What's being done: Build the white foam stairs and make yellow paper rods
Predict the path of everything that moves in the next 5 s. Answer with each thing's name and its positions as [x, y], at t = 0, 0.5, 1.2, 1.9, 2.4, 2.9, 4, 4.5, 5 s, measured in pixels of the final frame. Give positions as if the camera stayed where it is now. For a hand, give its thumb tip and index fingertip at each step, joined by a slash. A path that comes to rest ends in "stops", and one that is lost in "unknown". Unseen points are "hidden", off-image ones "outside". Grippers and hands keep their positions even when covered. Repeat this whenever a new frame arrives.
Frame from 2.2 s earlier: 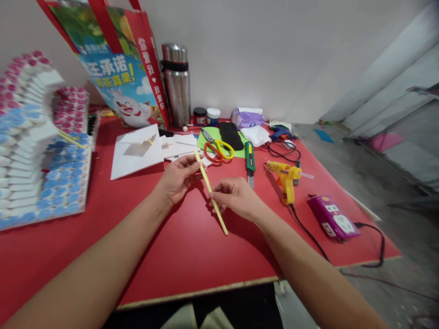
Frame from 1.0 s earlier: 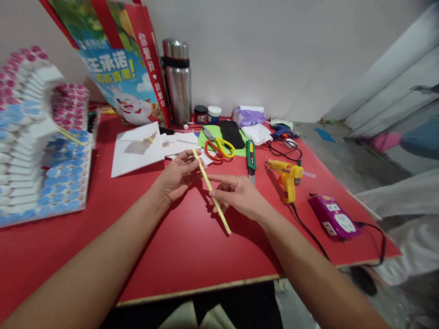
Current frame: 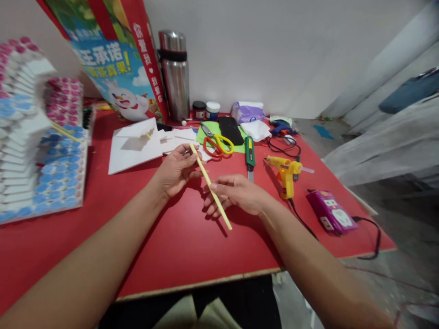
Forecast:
yellow paper rod: [211, 186] [207, 183] [206, 182] [206, 183] [206, 183] [207, 183] [205, 178] [207, 172] [206, 171]
left hand: [203, 157]/[195, 149] [199, 155]/[192, 149] [199, 156]/[190, 150] [197, 157]/[190, 151] [196, 156]/[190, 151] [196, 157]/[190, 151] [195, 149]/[184, 152] [194, 148]/[197, 149] [195, 151]/[191, 153]
right hand: [207, 188]/[207, 194] [205, 199]/[205, 203] [205, 200]/[200, 197] [207, 200]/[196, 183] [208, 199]/[196, 179] [209, 198]/[198, 176] [209, 191]/[199, 169] [217, 192]/[199, 167] [210, 182]/[203, 184]

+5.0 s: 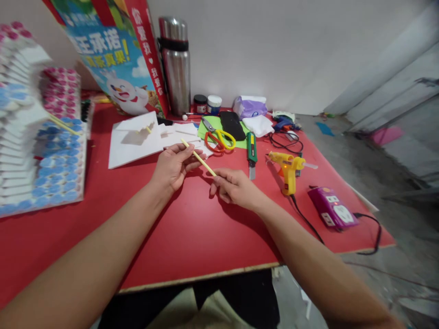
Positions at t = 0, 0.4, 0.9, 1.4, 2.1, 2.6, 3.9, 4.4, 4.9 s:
left hand: [196, 145]/[192, 147] [200, 146]/[202, 144] [202, 149]/[199, 150] [204, 148]/[207, 147] [204, 150]/[202, 152] [202, 153]/[204, 151] [203, 151]/[200, 152] [193, 146]/[194, 149] [192, 146]/[192, 146]
right hand: [212, 177]/[205, 179] [217, 174]/[208, 176] [211, 176]/[213, 187] [214, 173]/[211, 180] [212, 176]/[214, 186] [212, 179]/[212, 183] [214, 179]/[213, 185] [219, 182]/[211, 186] [223, 181]/[210, 186]

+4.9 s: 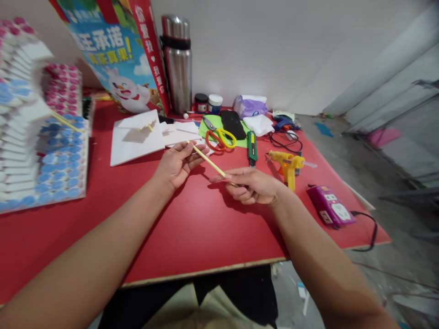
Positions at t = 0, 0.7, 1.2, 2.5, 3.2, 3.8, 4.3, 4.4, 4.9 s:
yellow paper rod: [213, 165] [211, 165] [213, 165] [212, 166] [210, 163] [211, 171] [222, 175] [226, 177] [231, 208]
left hand: [194, 144]/[194, 144] [194, 140]/[189, 144] [198, 139]/[197, 142] [204, 147]/[202, 151] [206, 148]/[205, 149] [203, 157]/[208, 151] [214, 157]/[213, 155] [218, 159]/[216, 156] [225, 171]/[223, 164]
right hand: [224, 178]/[212, 183] [217, 176]/[205, 170] [220, 176]/[207, 174] [215, 173]/[220, 186] [215, 171]/[209, 180] [218, 177]/[208, 188] [220, 170]/[214, 183] [220, 179]/[216, 189] [219, 189]/[218, 201]

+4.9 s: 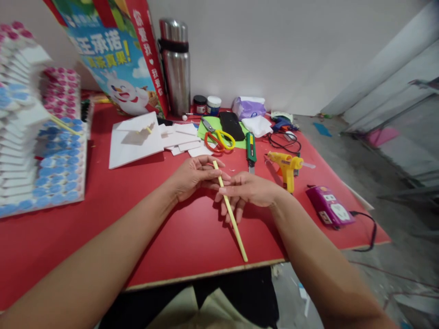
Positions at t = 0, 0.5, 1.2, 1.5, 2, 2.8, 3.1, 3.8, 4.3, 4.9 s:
yellow paper rod: [230, 210] [231, 203] [225, 219] [219, 227] [226, 224] [214, 223] [213, 221] [187, 192] [180, 183] [180, 184]
yellow hot glue gun: [287, 166] [287, 166] [287, 166] [287, 166] [287, 166] [287, 166] [287, 166] [260, 156] [239, 147] [240, 156]
left hand: [224, 173]/[222, 166] [220, 165]/[222, 160] [224, 170]/[221, 162] [228, 179]/[223, 168] [231, 180]/[220, 176] [227, 179]/[224, 178] [227, 176]/[222, 179] [213, 164]/[213, 163] [205, 153]/[203, 153] [204, 155]/[205, 152]
right hand: [218, 191]/[217, 203] [222, 184]/[219, 198] [221, 168]/[225, 179] [221, 171]/[227, 176] [224, 171]/[230, 174] stops

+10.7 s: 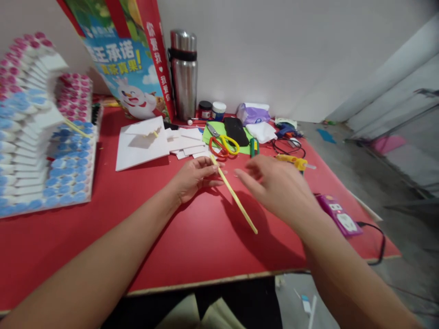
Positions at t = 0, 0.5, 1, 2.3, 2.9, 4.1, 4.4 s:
left hand: [222, 167]/[217, 166] [220, 166]/[215, 165] [218, 166]/[215, 165] [215, 166]/[212, 154] [217, 166]/[212, 161] [215, 170]/[213, 154] [216, 170]/[213, 153]
right hand: [239, 174]/[248, 178] [213, 178]/[223, 189] [216, 176]/[222, 188] stops

